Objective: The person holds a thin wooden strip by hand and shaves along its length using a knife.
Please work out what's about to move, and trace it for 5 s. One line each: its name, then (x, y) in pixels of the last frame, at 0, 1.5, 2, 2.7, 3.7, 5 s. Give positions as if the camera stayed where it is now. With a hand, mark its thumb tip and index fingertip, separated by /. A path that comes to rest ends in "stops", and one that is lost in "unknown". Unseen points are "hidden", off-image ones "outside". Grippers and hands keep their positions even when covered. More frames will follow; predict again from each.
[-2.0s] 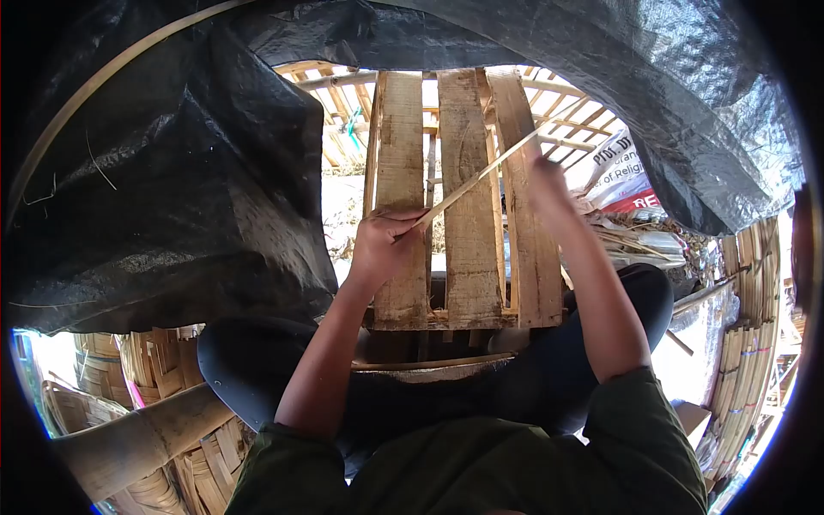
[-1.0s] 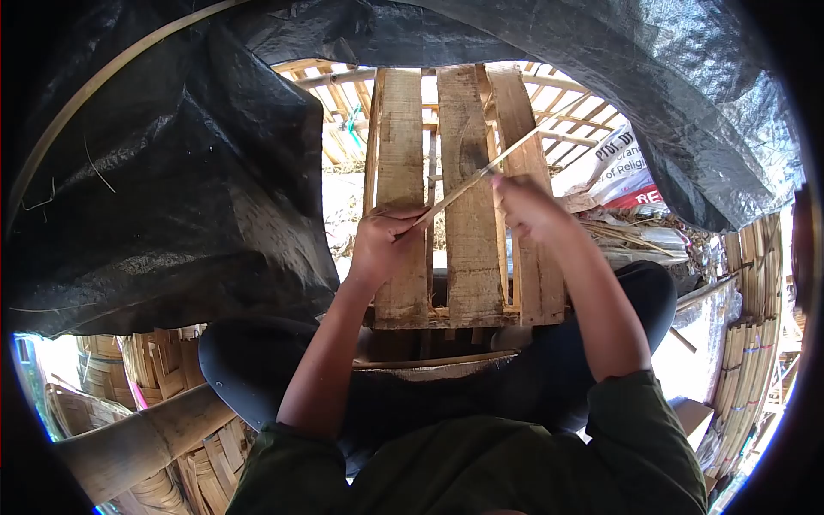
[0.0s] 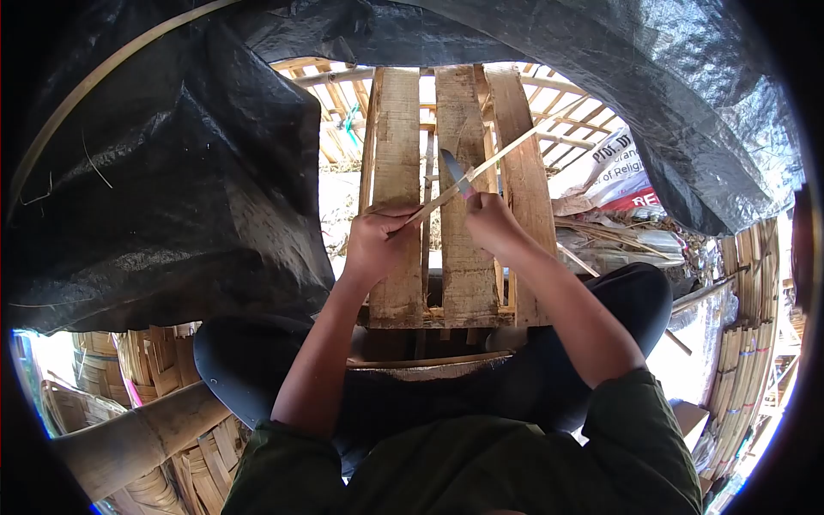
knife with pink handle: (466, 188) (453, 203) (455, 198) (463, 190) (475, 171) (459, 178)
left hand: (413, 226)/(419, 214) (419, 227)/(417, 215) (419, 226)/(416, 213) (416, 219)/(410, 219) (412, 220)/(415, 212) (408, 218)/(401, 217)
right hand: (479, 183)/(481, 204) (477, 186)/(478, 206) (460, 206)/(466, 225) (466, 195)/(460, 213) (479, 179)/(478, 207) (451, 193)/(451, 215)

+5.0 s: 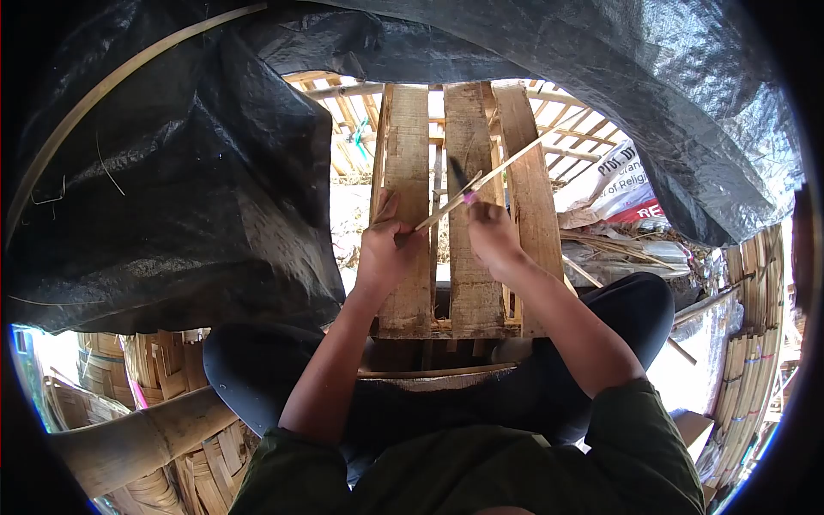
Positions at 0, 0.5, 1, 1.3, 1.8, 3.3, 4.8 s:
thin bamboo strip: (492, 174) (489, 176) (489, 176) (488, 176) (487, 176) (489, 172) (481, 190)
knife with pink handle: (467, 193) (444, 212) (444, 209) (438, 200) (513, 146) (545, 143) (451, 193)
left hand: (417, 232)/(411, 231) (418, 235)/(412, 230) (419, 232)/(411, 231) (416, 232)/(410, 231) (420, 231)/(413, 232) (415, 226)/(405, 230) (376, 280)/(369, 277)
right hand: (459, 208)/(459, 229) (441, 219)/(439, 245) (445, 212)/(439, 240) (447, 207)/(438, 236) (520, 150)/(507, 175) (531, 163)/(538, 163) (461, 223)/(468, 195)

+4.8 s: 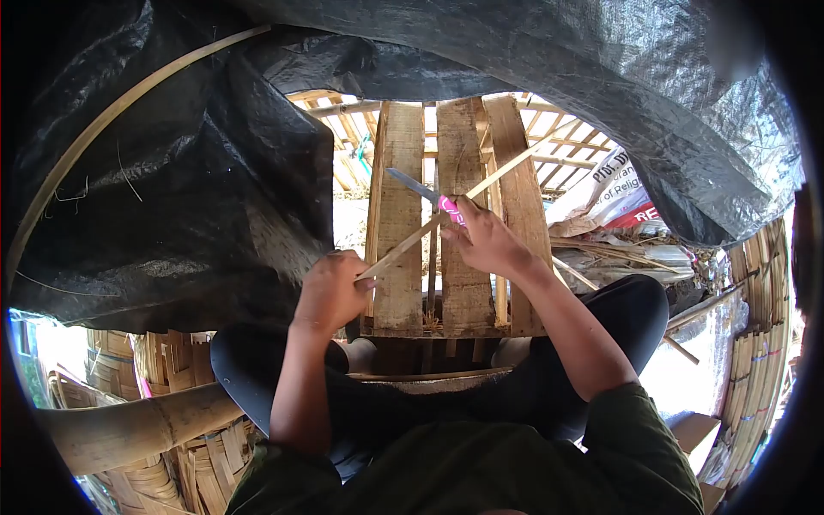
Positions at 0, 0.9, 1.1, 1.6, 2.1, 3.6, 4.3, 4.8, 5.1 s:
thin bamboo strip: (466, 197) (435, 213) (435, 206) stops
knife with pink handle: (439, 201) (463, 169) (481, 171) (478, 187) (479, 183) (459, 192) (484, 184) (453, 197) (479, 182)
left hand: (370, 281)/(365, 278) (388, 253)/(392, 245) (378, 245)/(380, 241) (378, 234)/(384, 224) (379, 232)/(384, 227) (383, 233)/(385, 231) (381, 237)/(385, 235) (383, 232)/(387, 230) (382, 230)/(385, 228)
right hand: (449, 228)/(455, 203) (462, 190)/(470, 194) (494, 179)/(494, 184) (484, 184)/(492, 209) (484, 181)/(489, 210) (460, 190)/(471, 208) (486, 183)/(492, 206) (461, 192)/(469, 218) (475, 176)/(483, 205)

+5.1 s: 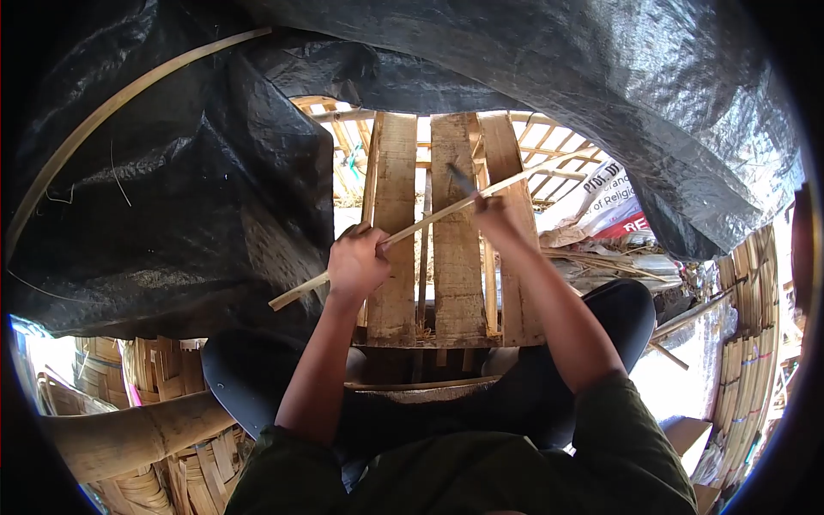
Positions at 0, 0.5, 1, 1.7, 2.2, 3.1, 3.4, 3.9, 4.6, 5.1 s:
knife with pink handle: (475, 196) (441, 212) (468, 195) (438, 213) (451, 205) (468, 211) (461, 213) (434, 233) (443, 226) (446, 224)
left hand: (379, 242)/(382, 241) (380, 240)/(380, 238) (382, 239)/(380, 239) (383, 243)/(382, 241) (387, 249)/(386, 242) (393, 259)/(391, 256) (394, 258)/(393, 251) (394, 257)/(391, 253) (396, 258)/(390, 251) (399, 259)/(387, 258)
right hand: (472, 190)/(479, 219) (444, 210)/(452, 238) (463, 198)/(468, 222) (441, 214)/(448, 243) (450, 220)/(455, 212) (467, 217)/(469, 235) (459, 218)/(465, 237) (441, 234)/(448, 256) (445, 227)/(452, 257) (446, 227)/(451, 254)

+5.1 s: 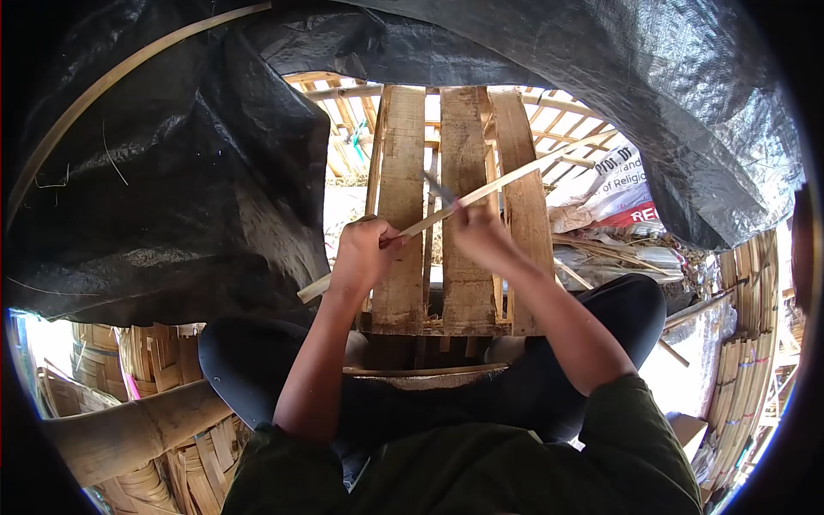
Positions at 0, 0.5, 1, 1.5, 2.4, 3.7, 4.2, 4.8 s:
knife with pink handle: (455, 203) (464, 197) (459, 201) (473, 197) (437, 218) (429, 222) (459, 200) (452, 215)
left hand: (405, 239)/(392, 238) (404, 239)/(392, 239) (371, 264)/(361, 259) (379, 263)/(366, 260) (380, 260)/(361, 257) (381, 256)/(362, 255) (379, 260)/(363, 255) (377, 261)/(361, 257)
right hand: (455, 206)/(459, 235) (451, 210)/(457, 232) (459, 202)/(467, 234) (470, 208)/(470, 225) (441, 227)/(443, 249) (439, 229)/(442, 250) (460, 205)/(463, 233) (444, 224)/(440, 242)

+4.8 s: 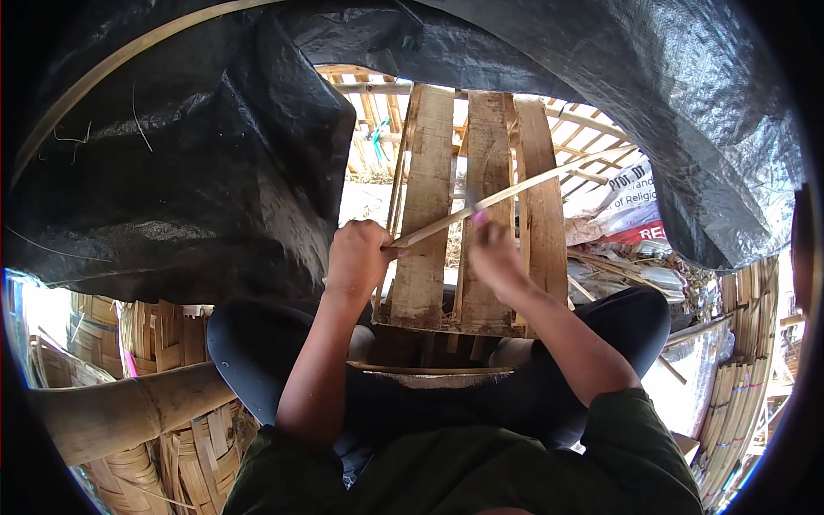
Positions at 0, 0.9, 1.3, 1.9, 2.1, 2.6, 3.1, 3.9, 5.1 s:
knife with pink handle: (478, 214) (460, 222) (453, 225) (440, 232) (446, 229) (507, 191) (516, 186) (531, 189) (522, 193)
left hand: (401, 253)/(386, 248) (404, 252)/(385, 247) (403, 249)/(381, 250) (403, 248)/(386, 245) (402, 250)/(389, 246) (411, 243)/(404, 226) (392, 244)/(400, 231) (429, 229)/(424, 221) (435, 224)/(425, 221)
right hand: (470, 222)/(463, 240) (456, 231)/(462, 246) (460, 236)/(459, 256) (446, 243)/(454, 266) (453, 240)/(455, 257) (510, 192)/(512, 204) (519, 187)/(518, 198) (537, 189)/(537, 201) (524, 191)/(525, 221)

